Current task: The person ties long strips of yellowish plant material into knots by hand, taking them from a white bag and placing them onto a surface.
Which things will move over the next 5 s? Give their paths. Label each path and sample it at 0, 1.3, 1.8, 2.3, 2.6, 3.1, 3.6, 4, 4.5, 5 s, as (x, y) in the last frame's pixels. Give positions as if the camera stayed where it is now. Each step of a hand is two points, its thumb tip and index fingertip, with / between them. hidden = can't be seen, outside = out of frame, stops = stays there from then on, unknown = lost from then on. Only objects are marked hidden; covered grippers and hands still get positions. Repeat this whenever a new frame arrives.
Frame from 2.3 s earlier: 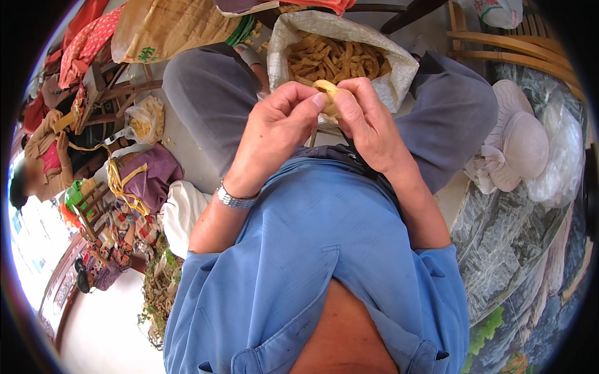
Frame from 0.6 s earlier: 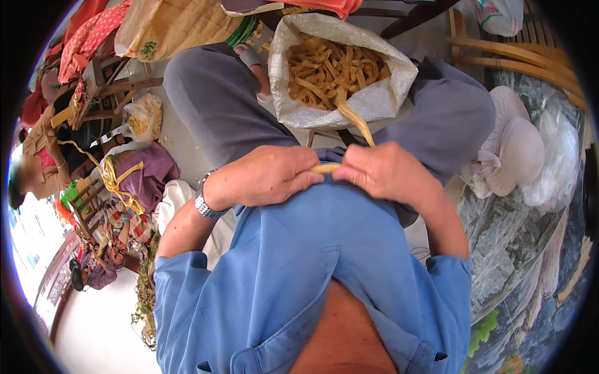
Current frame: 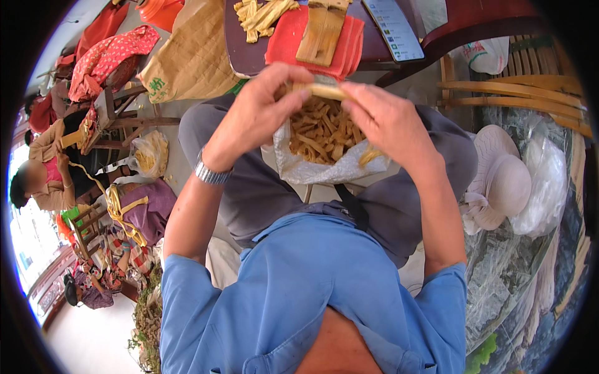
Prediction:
yellowish plant strip: (325, 92) (299, 210) (344, 166) (321, 181) (321, 188) (333, 169) (333, 169) (327, 169) (333, 188) (334, 182)
left hand: (307, 93)/(309, 81) (314, 162)/(330, 181) (331, 208)/(338, 189) (304, 183)/(317, 170) (311, 185)/(328, 174) (323, 169)/(327, 164) (329, 177)/(327, 174) (319, 167)/(320, 178) (312, 177)/(308, 194) (323, 181)/(314, 197)
right hand: (348, 106)/(347, 87) (308, 211)/(299, 203) (308, 216)/(308, 204) (330, 169)/(325, 182) (327, 176)/(319, 187) (333, 173)/(331, 170) (345, 161)/(335, 174) (333, 174)/(337, 174) (345, 192)/(352, 195) (340, 196)/(349, 187)

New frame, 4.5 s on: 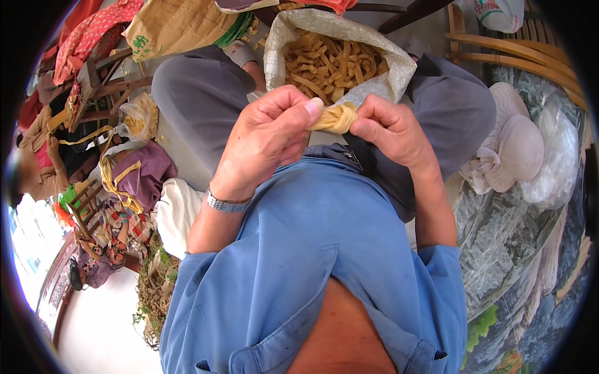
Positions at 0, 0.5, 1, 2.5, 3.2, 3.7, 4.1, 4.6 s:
yellowish plant strip: (336, 118) (336, 112) (325, 110) (352, 83) (311, 119) (329, 110) (339, 131) (339, 142)
left hand: (310, 99)/(306, 121) (324, 109)/(313, 131) (310, 102)/(306, 133) (353, 123)/(363, 128) (312, 97)/(326, 84) (332, 120)/(342, 117) (333, 140)/(337, 142) (328, 137)/(342, 125)
right hand: (350, 125)/(358, 129) (344, 128)/(354, 120) (345, 111)/(352, 109) (347, 45)/(341, 62) (330, 148)/(319, 137) (316, 158)/(312, 150) (342, 114)/(347, 117) (345, 126)/(330, 140)

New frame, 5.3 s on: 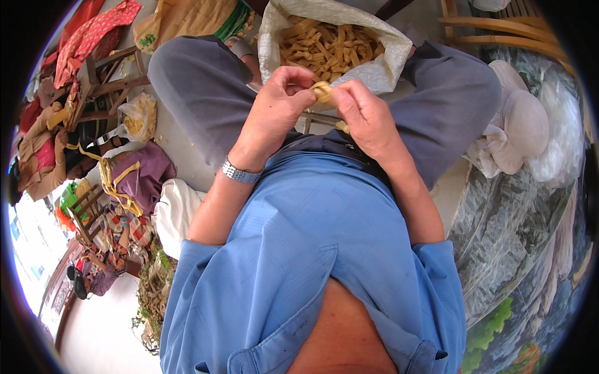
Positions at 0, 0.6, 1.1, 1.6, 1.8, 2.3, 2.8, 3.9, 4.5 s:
yellowish plant strip: (322, 92) (333, 105) (322, 104) (324, 158) (314, 166) (320, 124) (358, 43) (317, 105) (314, 104)
left hand: (314, 91)/(312, 76) (325, 97)/(322, 111) (301, 99)/(300, 97) (325, 170)/(318, 164) (314, 180)/(316, 173) (290, 103)/(287, 103) (301, 73)/(304, 66) (318, 111)/(331, 101) (305, 108)/(303, 94)
right hand: (335, 92)/(335, 96) (342, 93)/(338, 99) (347, 104)/(345, 108) (330, 164)/(342, 160) (325, 175)/(338, 169) (324, 145)/(341, 135) (387, 75)/(346, 59) (323, 106)/(313, 107) (321, 122)/(324, 108)

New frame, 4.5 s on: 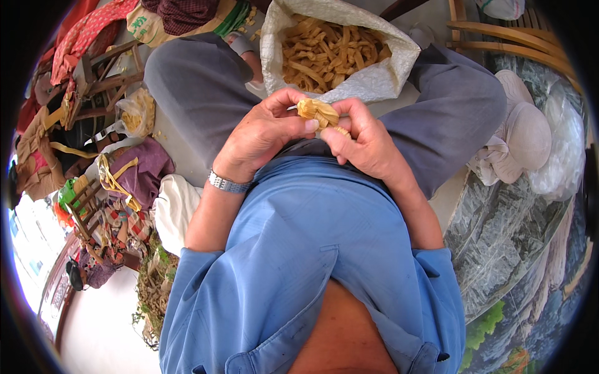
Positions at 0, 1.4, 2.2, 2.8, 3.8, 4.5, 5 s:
yellowish plant strip: (319, 114) (339, 127) (342, 162) (342, 153) (331, 154) (328, 171) (344, 137)
left hand: (310, 119)/(308, 103) (324, 149)/(337, 129) (321, 175)/(319, 165) (349, 169)/(345, 149) (312, 169)/(303, 163) (333, 184)/(331, 174) (323, 145)/(322, 134)
right hand: (325, 133)/(329, 116) (338, 135)/(330, 134) (358, 155)/(340, 150) (363, 147)/(346, 110) (358, 160)/(378, 158) (339, 179)/(356, 177) (350, 154)/(359, 137)

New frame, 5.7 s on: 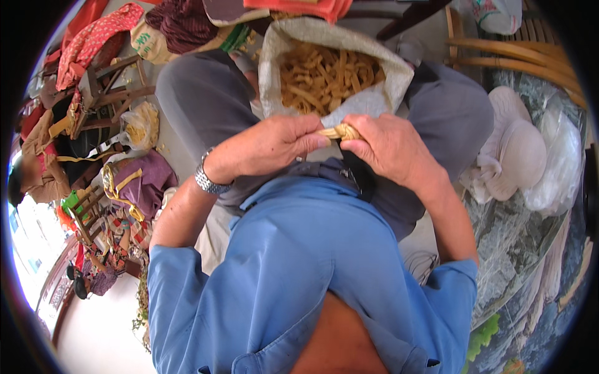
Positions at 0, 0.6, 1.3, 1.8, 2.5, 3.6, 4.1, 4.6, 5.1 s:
yellowish plant strip: (343, 132) outside outside (303, 25) (317, 127) outside (293, 26) hidden hidden
left hand: (324, 141)/(314, 142) outside outside (303, 26)/(307, 24) (307, 130)/(295, 138) outside (266, 1)/(287, 13) (183, 57)/(181, 49) (193, 58)/(191, 54)
right hand: (346, 145)/(353, 124) outside outside/(353, 4) (320, 34)/(328, 23) (328, 135)/(343, 123) outside (319, 43)/(323, 39) (346, 74)/(353, 73) (303, 106)/(308, 97)

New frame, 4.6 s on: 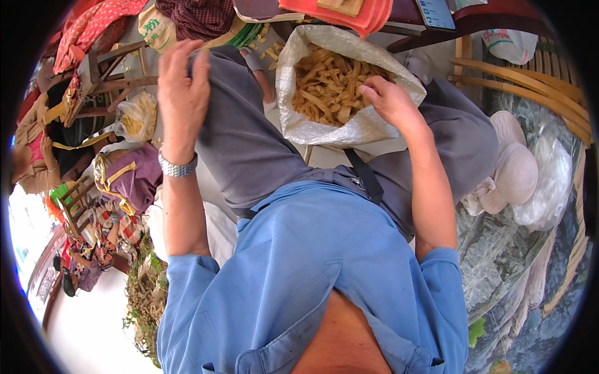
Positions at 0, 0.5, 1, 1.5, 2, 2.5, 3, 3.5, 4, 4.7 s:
long yellowish plant strip: hidden hidden (338, 68) (424, 144) (462, 163) (384, 116) (441, 154) (405, 100) (364, 146) (350, 126)
left hand: (208, 52)/(205, 42) (217, 54)/(214, 49) (218, 51)/(217, 45) (325, 96)/(322, 45) (358, 145)/(360, 131) (95, 42)/outside (401, 194)/(439, 128) (327, 180)/(338, 166) (359, 185)/(354, 180) (354, 130)/(367, 141)
right hand: (363, 88)/(368, 87) (311, 112)/(317, 103) (336, 76)/(340, 86) (479, 165)/(443, 163) unknown

